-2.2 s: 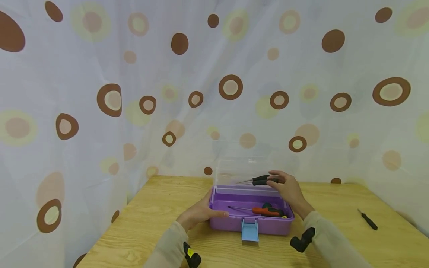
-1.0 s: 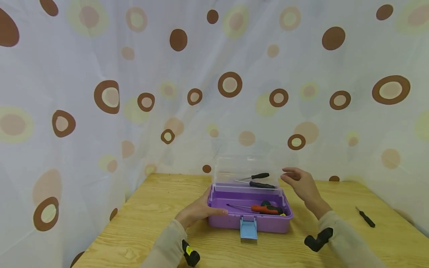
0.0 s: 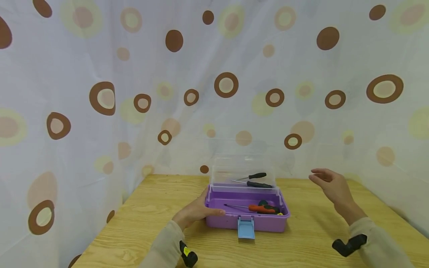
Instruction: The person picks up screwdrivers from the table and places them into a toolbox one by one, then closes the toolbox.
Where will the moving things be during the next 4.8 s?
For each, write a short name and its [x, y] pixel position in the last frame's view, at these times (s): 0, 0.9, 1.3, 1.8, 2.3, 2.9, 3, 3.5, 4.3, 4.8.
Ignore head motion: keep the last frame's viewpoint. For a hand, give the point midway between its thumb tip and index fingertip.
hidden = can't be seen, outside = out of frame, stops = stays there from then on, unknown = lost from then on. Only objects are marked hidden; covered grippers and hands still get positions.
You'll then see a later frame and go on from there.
small black screwdriver: [361, 215] [361, 215] [361, 215] [361, 215] [361, 214] [360, 214] [360, 214] [362, 212] [359, 199] [349, 192]

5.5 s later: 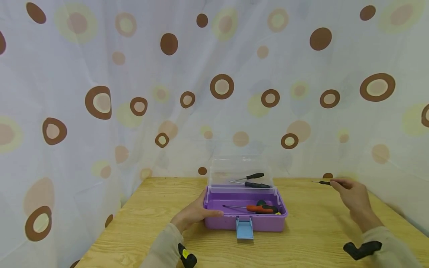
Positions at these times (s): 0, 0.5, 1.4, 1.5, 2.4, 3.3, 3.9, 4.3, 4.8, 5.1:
small black screwdriver: [328, 183] [313, 181] [289, 181] [285, 182] [265, 183] [262, 185] hidden hidden hidden hidden
left hand: [221, 194] [221, 194] [221, 194] [221, 194] [220, 194] [221, 194] [220, 194] [221, 193] [212, 175] [210, 165]
right hand: [331, 179] [316, 177] [294, 177] [290, 177] [271, 177] [264, 179] [265, 178] [269, 173] [284, 165] [281, 165]

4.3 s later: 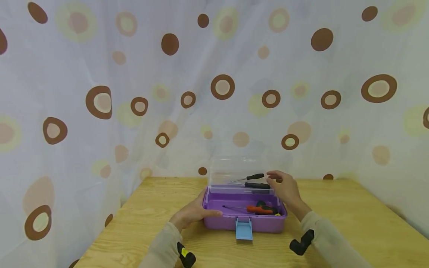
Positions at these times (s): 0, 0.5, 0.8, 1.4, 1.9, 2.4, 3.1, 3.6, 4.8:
left hand: [220, 194] [212, 175] [210, 165] [215, 168] [214, 168] [214, 167] [216, 166] [213, 166] [211, 165]
right hand: [270, 174] [285, 166] [281, 166] [276, 168] [273, 168] [272, 167] [275, 165] [276, 165] [280, 163]

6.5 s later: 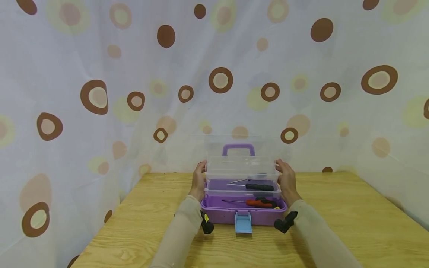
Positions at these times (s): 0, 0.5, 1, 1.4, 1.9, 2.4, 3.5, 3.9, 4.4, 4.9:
left hand: [213, 161] [211, 160] [209, 159] [208, 161] [209, 161] [210, 167] [211, 175] [210, 179] [210, 184] [210, 187]
right hand: [280, 159] [280, 157] [281, 158] [280, 162] [280, 166] [281, 170] [282, 178] [282, 181] [281, 185] [280, 188]

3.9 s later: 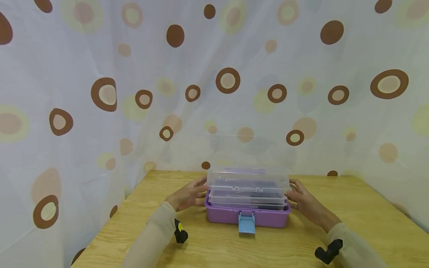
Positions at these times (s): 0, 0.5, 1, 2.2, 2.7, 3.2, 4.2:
right hand: [287, 183] [286, 187] [284, 190] [284, 193] [285, 193] [286, 192] [292, 194]

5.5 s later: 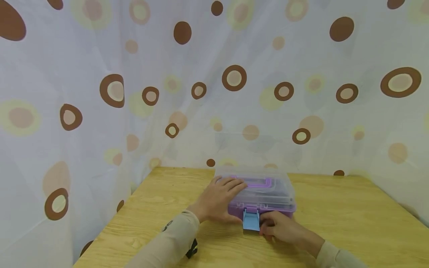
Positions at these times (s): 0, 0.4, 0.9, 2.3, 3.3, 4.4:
left hand: [249, 200] [249, 201] [250, 201] [251, 191] stops
right hand: [261, 226] [260, 225] [260, 222] [258, 215] [260, 219] [262, 220]

